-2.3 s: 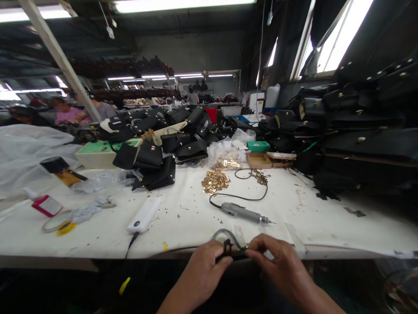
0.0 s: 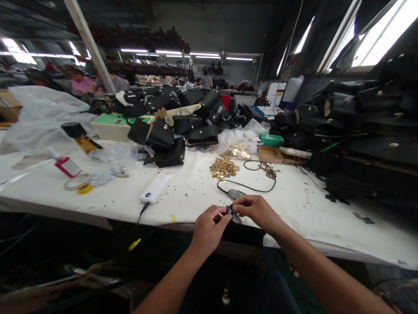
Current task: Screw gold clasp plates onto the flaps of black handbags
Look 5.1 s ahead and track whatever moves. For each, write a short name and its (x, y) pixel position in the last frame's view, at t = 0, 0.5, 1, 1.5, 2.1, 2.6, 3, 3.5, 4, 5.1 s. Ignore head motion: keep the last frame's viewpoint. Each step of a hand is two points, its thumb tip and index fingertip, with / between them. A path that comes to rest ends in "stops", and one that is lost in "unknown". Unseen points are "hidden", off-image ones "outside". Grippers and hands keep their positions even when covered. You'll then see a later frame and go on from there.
black handbag with beige trim: (234, 255) (233, 253) (232, 251) (232, 250) (232, 249) (232, 249) (232, 249) (232, 250) (237, 290) (237, 274)
gold clasp frame: (230, 208) (230, 208) hidden hidden hidden hidden hidden hidden (239, 254) (231, 219)
left hand: (229, 216)/(230, 214) (228, 214)/(230, 206) (229, 212)/(231, 208) (230, 212)/(233, 204) (230, 211)/(233, 209) (230, 213)/(232, 212) (230, 213)/(231, 212) (229, 211)/(232, 210) (236, 262)/(237, 254) (229, 227)/(225, 231)
right hand: (233, 208)/(232, 209) (233, 204)/(226, 206) (231, 208)/(225, 209) (233, 207)/(228, 205) (234, 209)/(228, 210) (234, 211)/(228, 213) (232, 211)/(228, 213) (232, 209)/(228, 211) (244, 248)/(242, 253) (234, 216)/(232, 218)

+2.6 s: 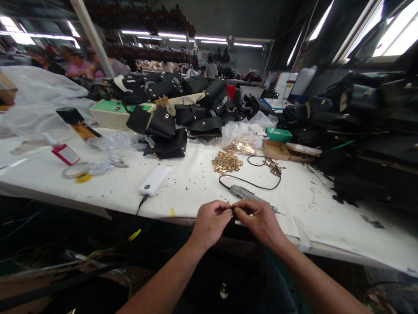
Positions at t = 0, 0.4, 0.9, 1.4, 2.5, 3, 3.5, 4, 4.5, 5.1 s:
black handbag with beige trim: (233, 249) (233, 249) (233, 250) (238, 295) (236, 272) stops
gold clasp frame: hidden hidden hidden (241, 256) (232, 216) stops
left hand: (232, 211)/(234, 210) (232, 210)/(233, 210) (231, 209)/(235, 208) (237, 264)/(238, 255) (230, 224)/(226, 227) (231, 227)/(234, 223) (231, 229)/(235, 224) (228, 230)/(235, 223) (232, 231)/(235, 225) (233, 234)/(236, 227)
right hand: (237, 209)/(230, 211) (234, 209)/(230, 211) (235, 207)/(231, 209) (248, 252)/(245, 257) (235, 213)/(233, 215) (235, 210)/(232, 213) (235, 211)/(233, 212) (236, 214)/(232, 211) stops

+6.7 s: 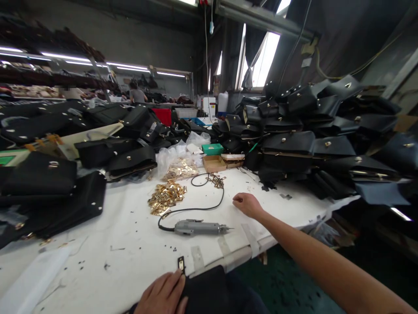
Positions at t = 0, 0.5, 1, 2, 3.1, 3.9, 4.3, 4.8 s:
black handbag with beige trim: hidden hidden (197, 298) outside outside outside outside outside
flat gold clasp backing plate: hidden hidden (221, 178) hidden (184, 273) (183, 271) stops
right hand: (235, 202)/(233, 201) (224, 179)/(225, 176) (221, 180)/(220, 181) (199, 258)/(200, 256) (183, 261)/(184, 265) (188, 272)/(182, 267) stops

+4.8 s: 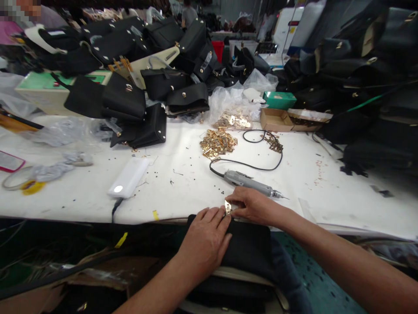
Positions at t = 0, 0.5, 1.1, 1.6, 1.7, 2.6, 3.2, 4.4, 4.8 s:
black handbag with beige trim: (231, 266) (230, 267) (230, 267) (231, 267) (231, 267) (231, 266) (231, 268) (241, 240) (241, 241)
gray electric screwdriver: (250, 184) (250, 184) (250, 184) (250, 184) (250, 184) (250, 184) (250, 184) (366, 162) (357, 162)
left hand: (230, 235)/(233, 217) (228, 235)/(231, 216) (228, 236)/(233, 224) (228, 236)/(232, 224) (229, 236)/(232, 224) (231, 238)/(233, 225) (231, 236)/(232, 227) (231, 232)/(232, 218) (231, 232)/(233, 218)
right hand: (233, 212)/(227, 207) (232, 212)/(226, 206) (232, 212)/(231, 210) (230, 208)/(229, 208) (230, 210)/(232, 212) (230, 212)/(227, 207) (231, 208)/(228, 200) (353, 148)/(349, 156) (344, 149)/(341, 157)

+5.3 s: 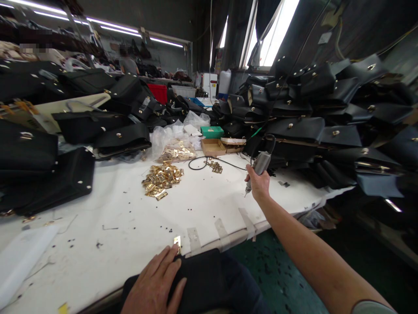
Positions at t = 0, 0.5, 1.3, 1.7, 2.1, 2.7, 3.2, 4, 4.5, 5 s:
black handbag with beige trim: (195, 288) outside outside outside outside outside outside outside outside outside
gray electric screwdriver: (258, 171) (235, 185) (181, 220) (183, 219) (183, 220) (185, 220) (184, 219) (185, 219) (189, 204) (182, 201)
flat gold clasp backing plate: (177, 242) (177, 245) (175, 251) stops
left hand: (183, 280)/(183, 261) (182, 277)/(184, 266) (182, 278)/(184, 266) (181, 277)/(185, 266) (182, 277)/(184, 264) (183, 279)/(184, 266) (181, 278)/(184, 266) (181, 276)/(184, 265) (183, 279)/(182, 270) (183, 279)/(182, 271)
right hand: (248, 165)/(252, 170) (224, 178)/(228, 184) (167, 220)/(176, 228) (168, 221)/(177, 230) (169, 219)/(177, 227) (171, 218)/(178, 226) (170, 219)/(178, 227) (170, 219)/(177, 226) (175, 204)/(180, 212) (168, 202)/(175, 209)

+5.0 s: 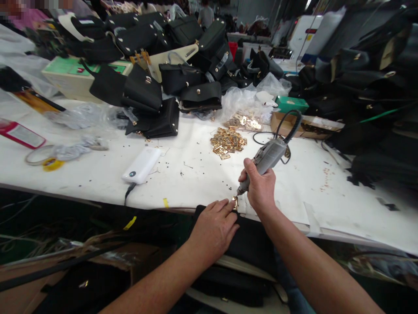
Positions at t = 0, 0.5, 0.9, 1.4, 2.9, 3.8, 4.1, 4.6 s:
gray electric screwdriver: (263, 165) (261, 165) (256, 166) (244, 166) (260, 164) (257, 163) (263, 165) (270, 178)
right hand: (246, 160)/(246, 169) (243, 162)/(242, 175) (235, 164)/(239, 179) (224, 172)/(231, 179) (239, 164)/(241, 173) (238, 164)/(239, 169) (246, 162)/(249, 170) (253, 172)/(255, 185)

